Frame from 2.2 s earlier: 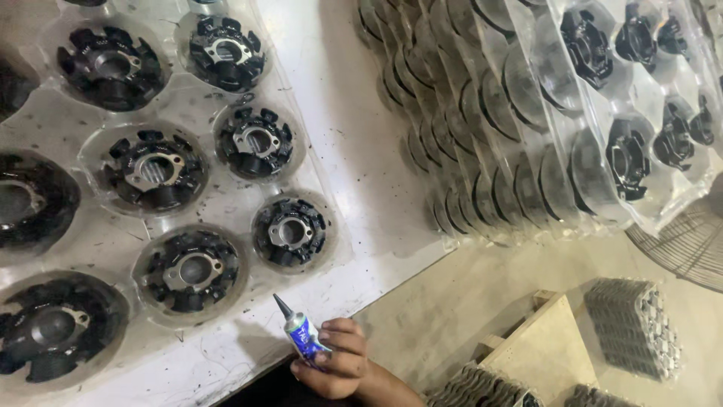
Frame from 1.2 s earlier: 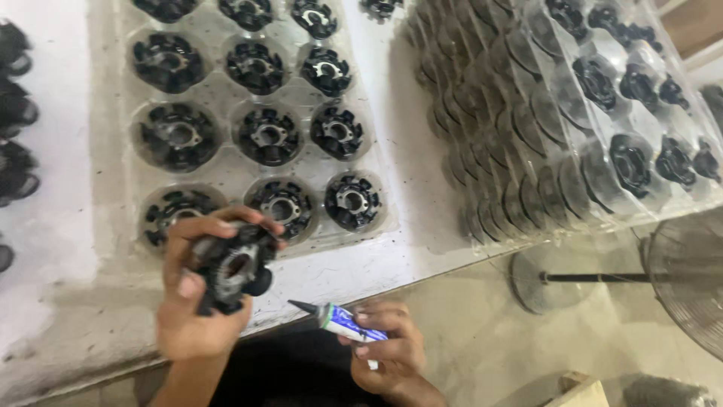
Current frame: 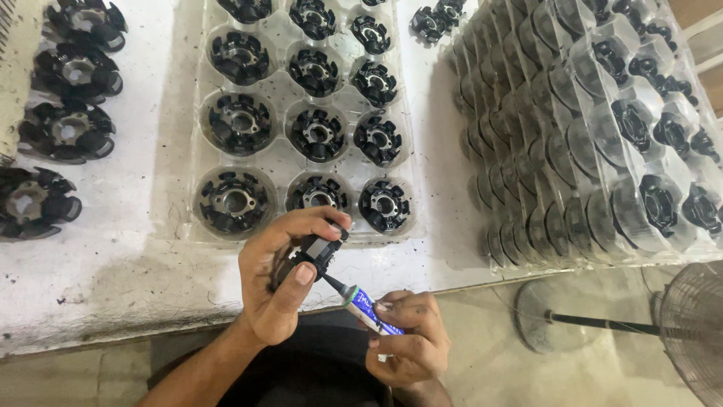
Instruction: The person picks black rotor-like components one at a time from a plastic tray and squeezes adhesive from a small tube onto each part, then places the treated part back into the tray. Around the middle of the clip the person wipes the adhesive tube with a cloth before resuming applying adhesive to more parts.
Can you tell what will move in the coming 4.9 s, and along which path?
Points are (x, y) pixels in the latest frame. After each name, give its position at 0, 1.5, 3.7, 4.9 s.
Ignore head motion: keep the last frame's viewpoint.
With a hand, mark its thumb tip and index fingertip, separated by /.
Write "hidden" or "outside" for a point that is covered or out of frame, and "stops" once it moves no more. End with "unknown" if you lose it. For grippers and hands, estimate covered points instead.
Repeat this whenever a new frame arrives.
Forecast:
blue and white adhesive tube: (365, 308) (371, 291) (361, 316) (374, 293)
black rotor-like part with metal hub: (311, 256) (306, 246) outside outside
black rotor-like part with metal hub: hidden hidden outside (305, 244)
left hand: (308, 265)/(329, 232) (269, 227)/(303, 211) (392, 6)/outside (273, 246)/(312, 202)
right hand: (370, 322)/(381, 336) (379, 311)/(386, 317) (362, 323)/(379, 320) (370, 303)/(392, 316)

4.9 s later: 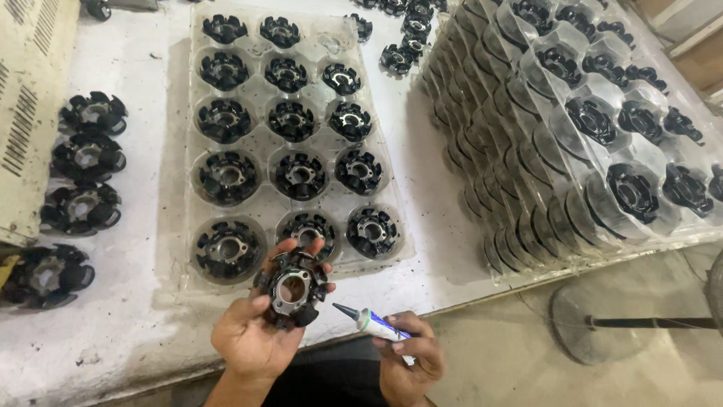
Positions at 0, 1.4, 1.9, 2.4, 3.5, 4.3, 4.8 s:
blue and white adhesive tube: (377, 326) (365, 353) (365, 352) (368, 343) (369, 351) (379, 319) (353, 349)
black rotor-like part with metal hub: (293, 288) (300, 316) (296, 310) (303, 306) (297, 310) (272, 169) hidden
left hand: (259, 295)/(297, 246) (306, 332)/(318, 290) (295, 321)/(311, 281) (267, 297)/(299, 269) (257, 294)/(295, 272) (260, 141)/(281, 141) unknown
right hand: (376, 337)/(398, 347) (376, 373)/(381, 377) (378, 365)/(384, 376) (376, 350)/(385, 369) (373, 353)/(394, 371) (378, 321)/(392, 335) (353, 379)/(362, 380)

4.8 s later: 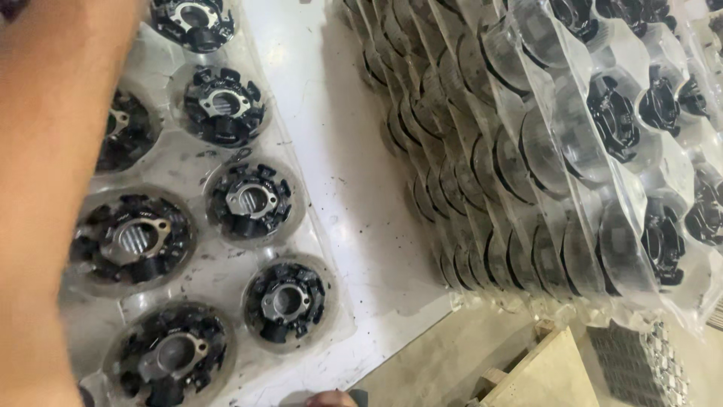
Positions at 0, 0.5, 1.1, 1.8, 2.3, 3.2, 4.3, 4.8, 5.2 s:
blue and white adhesive tube: (287, 390) (271, 397) (273, 406) outside outside outside hidden hidden hidden
clear plastic tray of black parts: (152, 181) (152, 181) (152, 181) (152, 181) (152, 181) (151, 119) (161, 160) (319, 30) (430, 74)
right hand: (296, 406)/outside (298, 400)/(309, 404) outside outside outside/(195, 373) outside unknown

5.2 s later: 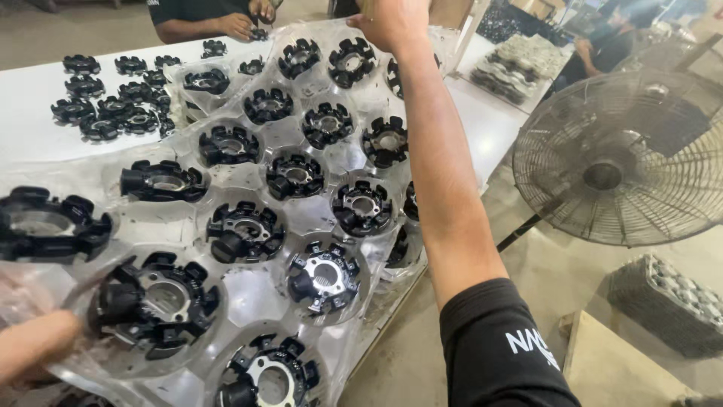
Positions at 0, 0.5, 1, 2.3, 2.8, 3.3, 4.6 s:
black rotor-like part with metal hub: (351, 61) (351, 91) hidden hidden hidden hidden hidden
black rotor-like part with metal hub: (399, 75) (402, 114) (370, 74) hidden hidden hidden hidden
clear plastic tray of black parts: (271, 209) (279, 194) (259, 212) (307, 182) (334, 194) hidden hidden
left hand: (79, 287)/(88, 289) (107, 303)/(114, 304) (126, 306)/(134, 306) (302, 216)/(297, 228) (456, 358)/(443, 341) outside (307, 239)/(262, 192)

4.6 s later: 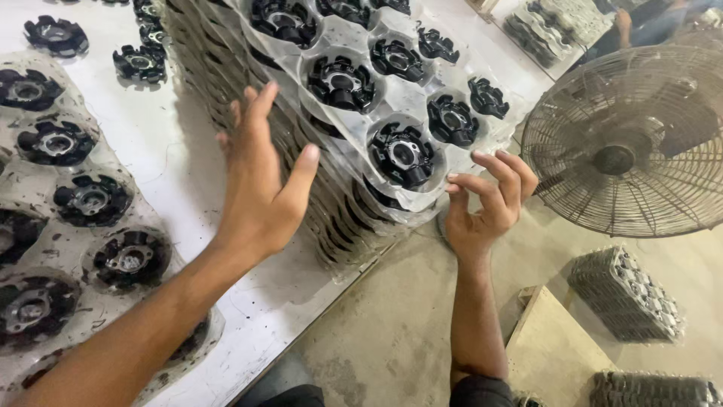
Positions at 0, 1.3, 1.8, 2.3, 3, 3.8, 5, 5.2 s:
right hand: (453, 180)/(457, 177) outside outside outside outside outside outside outside

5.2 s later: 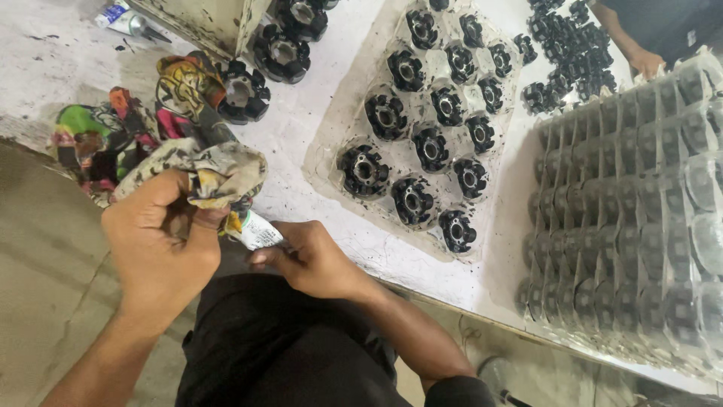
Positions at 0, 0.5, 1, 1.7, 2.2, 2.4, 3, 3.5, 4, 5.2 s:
blue and white adhesive tube: (255, 231) (266, 236) (257, 235) (260, 239) (271, 245) (268, 245) (273, 241) (275, 234) (280, 243) (283, 229)
colorful patterned cloth: (164, 141) (166, 141) (167, 139) (165, 138) (166, 140) (164, 139) (151, 131) (152, 132) (162, 139) (165, 160)
left hand: (214, 198)/(213, 194) (227, 196)/(224, 196) (221, 193)/(216, 195) (212, 192)/(209, 192) (233, 194)/(227, 191) (233, 192)/(229, 190) (242, 169)/(246, 161) (244, 169)/(245, 167) (255, 193)/(249, 192) (229, 216)/(211, 228)
right hand: (265, 254)/(256, 244) (273, 252)/(265, 261) (259, 262)/(263, 257) (272, 248)/(253, 252) (281, 272)/(270, 286) (281, 274)/(269, 280) (281, 282)/(292, 269) (286, 270)/(282, 268) (293, 263)/(302, 276) (290, 239)/(290, 218)

